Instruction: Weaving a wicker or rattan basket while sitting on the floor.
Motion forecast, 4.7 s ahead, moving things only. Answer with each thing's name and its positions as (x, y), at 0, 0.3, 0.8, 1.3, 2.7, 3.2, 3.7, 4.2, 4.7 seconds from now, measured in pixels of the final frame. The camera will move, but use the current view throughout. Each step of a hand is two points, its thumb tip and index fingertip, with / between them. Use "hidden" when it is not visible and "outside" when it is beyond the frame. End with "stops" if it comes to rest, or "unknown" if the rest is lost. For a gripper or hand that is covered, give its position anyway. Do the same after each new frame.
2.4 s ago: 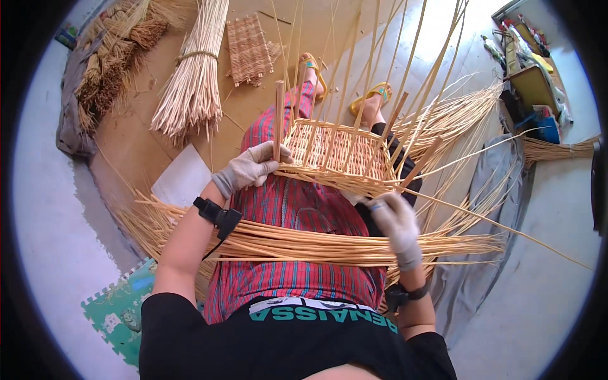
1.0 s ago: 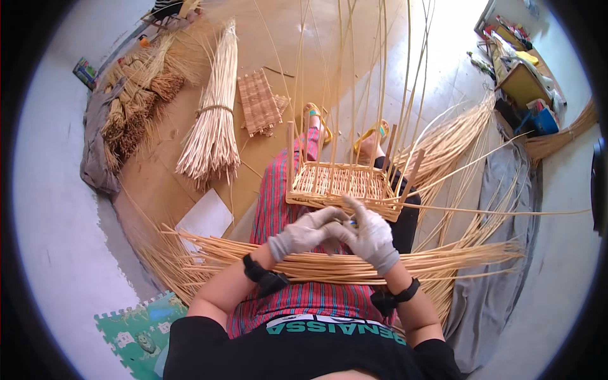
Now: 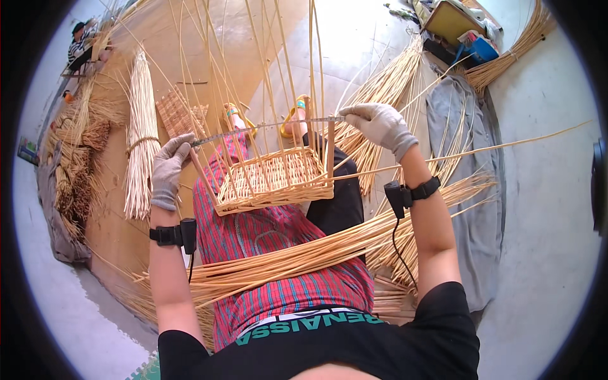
rectangular wicker basket: (274, 179) (273, 178) (272, 178) (265, 179) (272, 175) (261, 180) (269, 178) (267, 176) (262, 175)
small round tape measure: (347, 116) (341, 117) (340, 117) (349, 270) stops
long wicker strand: (427, 90) (427, 90) (427, 90) (427, 90) (175, 191) (333, 92) hidden hidden hidden
left hand: (186, 144)/(190, 137) (186, 146)/(192, 138) (186, 146)/(190, 136) (313, 207)/(316, 172) (251, 170)/(259, 176) (310, 126)/(305, 103) (226, 214)/(230, 202) (231, 213)/(233, 202) (233, 210)/(234, 198)
right hand: (348, 119)/(343, 114) (350, 120)/(339, 117) (350, 120)/(334, 112) (341, 192)/(341, 183) (311, 182)/(325, 161) (324, 165)/(332, 163) (324, 159)/(337, 154) (259, 218)/(246, 182) (264, 174)/(256, 156)

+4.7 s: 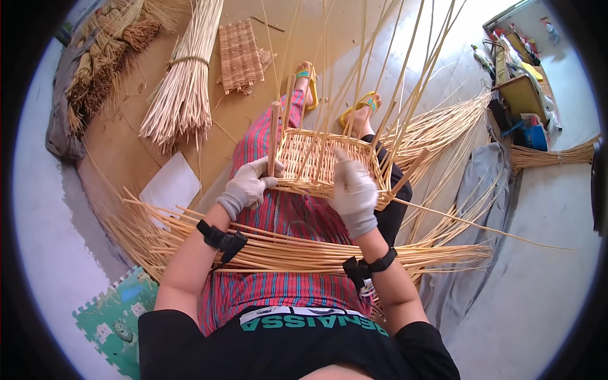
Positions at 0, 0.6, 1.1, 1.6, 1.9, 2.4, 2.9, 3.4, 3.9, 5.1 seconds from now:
long wicker strand: hidden hidden hidden (353, 230) (386, 202) (427, 218) (420, 213) (397, 148) (430, 213) (432, 215)
left hand: (275, 181)/(281, 169) (273, 180)/(280, 168) (273, 178)/(277, 163) (270, 178)/(271, 156) (254, 190)/(251, 189) (292, 185)/(299, 157) (310, 174)/(306, 159) (322, 181)/(321, 181) (325, 174)/(321, 175) (357, 180)/(353, 183)
right hand: (334, 166)/(336, 143) (349, 158)/(351, 152) (306, 220)/(303, 196) (322, 230)/(327, 228) (347, 228)/(348, 218) (410, 207)/(413, 209) (395, 206)/(395, 209) (381, 168)/(386, 158) (402, 201)/(398, 195) (419, 203)/(418, 197)

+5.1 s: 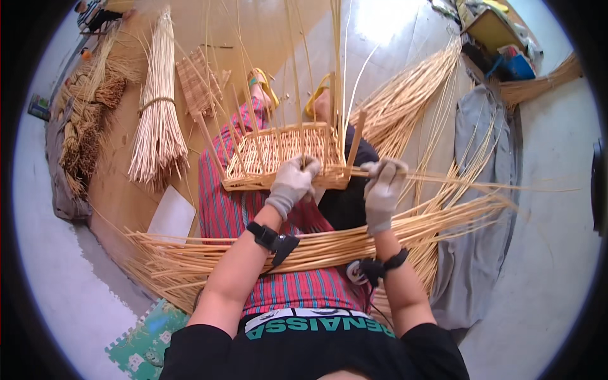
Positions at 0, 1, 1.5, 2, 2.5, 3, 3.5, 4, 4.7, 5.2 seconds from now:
long wicker strand: (409, 175) (425, 163) stops
long wicker strand: hidden hidden hidden hidden hidden (339, 215) (349, 195) (305, 192) (336, 184) (363, 176)
left hand: (319, 162)/(318, 167) (237, 183)/(241, 175) (232, 180)/(238, 168) (228, 178)/(233, 163) (225, 177)/(229, 164) (222, 202)/(221, 183) (237, 207)/(238, 200) (214, 218)/(215, 208) (212, 201)/(213, 195) (215, 204)/(216, 199)
right hand: (388, 166)/(386, 160) (359, 147)/(378, 116) (372, 254)/(419, 262) outside outside (286, 226)/(293, 222) (295, 200)/(286, 198) (318, 186)/(311, 186) (330, 185)/(328, 178) (402, 170)/(397, 163)

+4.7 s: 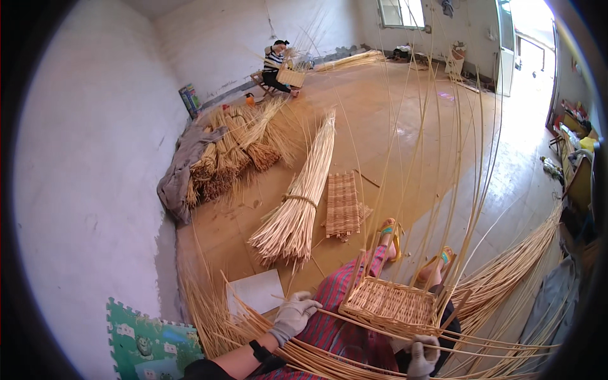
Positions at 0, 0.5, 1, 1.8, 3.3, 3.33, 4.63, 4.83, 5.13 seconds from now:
long wicker strand: (418, 342) (441, 343) (444, 340) (384, 345) (412, 361) (414, 362) (448, 350) (455, 350) (425, 279)
long wicker strand: hidden hidden hidden (371, 370) (384, 351) (386, 352) (384, 360) stops
left hand: (317, 310)/(319, 306) (316, 312)/(318, 309) (334, 322)/(340, 316) (276, 305)/(281, 300) (334, 332)/(337, 330) (337, 333)/(340, 331) (347, 301)/(349, 291) (371, 311)/(369, 312) (371, 313)/(370, 316)
right hand: (414, 342)/(415, 337) (470, 345)/(469, 339) (431, 338)/(438, 331) (376, 369)/(377, 366) (379, 368)/(383, 356) (386, 366)/(390, 355) (416, 338)/(419, 338) (415, 338)/(418, 337) (406, 311)/(414, 295)

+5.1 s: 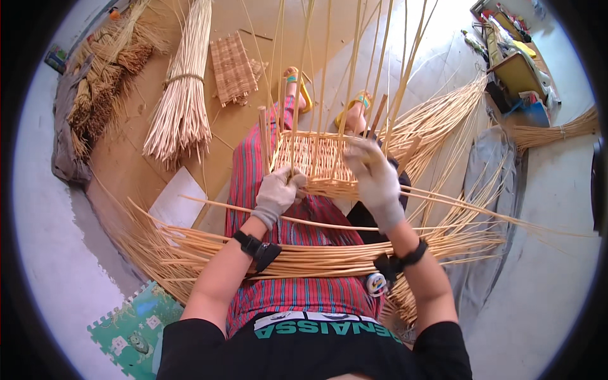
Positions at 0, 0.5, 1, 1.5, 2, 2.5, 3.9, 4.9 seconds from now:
rectangular wicker basket: (321, 161) (322, 163) (326, 165) (321, 163) (325, 163) (328, 165) (336, 132) (329, 165)
long wicker strand: (356, 123) (393, 93) (432, 187) (373, 77) (432, 203) (414, 178) hidden hidden
left hand: (303, 177)/(302, 180) (309, 176)/(298, 181) (299, 164)/(293, 163) (338, 173)/(335, 181) (341, 171)/(329, 179) (371, 178)/(371, 180) (320, 143)/(315, 113) (272, 179)/(271, 168)
right hand: (346, 165)/(350, 144) (350, 136)/(347, 128) (379, 183)/(382, 179) (360, 127)/(357, 106) (402, 199)/(394, 193) (432, 164)/(431, 166) (330, 150)/(351, 117) (333, 202)/(345, 187)

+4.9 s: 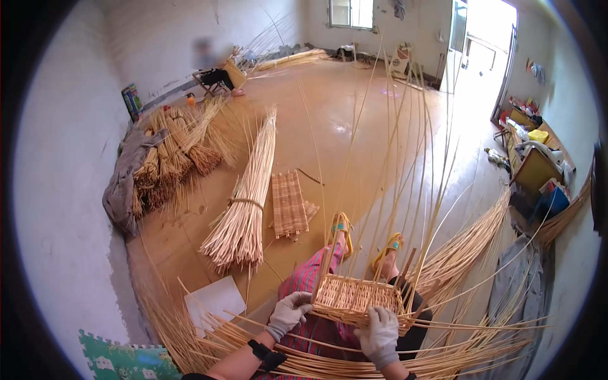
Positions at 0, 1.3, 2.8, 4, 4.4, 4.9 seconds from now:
long wicker strand: (342, 348) (381, 337) (402, 327) (333, 220) (393, 269) (446, 313)
left hand: (311, 306)/(312, 297) (288, 314)/(291, 306) (302, 273)/(309, 296) (328, 304)/(317, 301) (326, 302)/(319, 299) (322, 293)/(311, 296)
right hand: (358, 328)/(370, 317) (367, 321)/(338, 326) (374, 319)/(377, 326) (328, 254)/(324, 223) (355, 298)/(357, 289) (398, 314)/(400, 312)

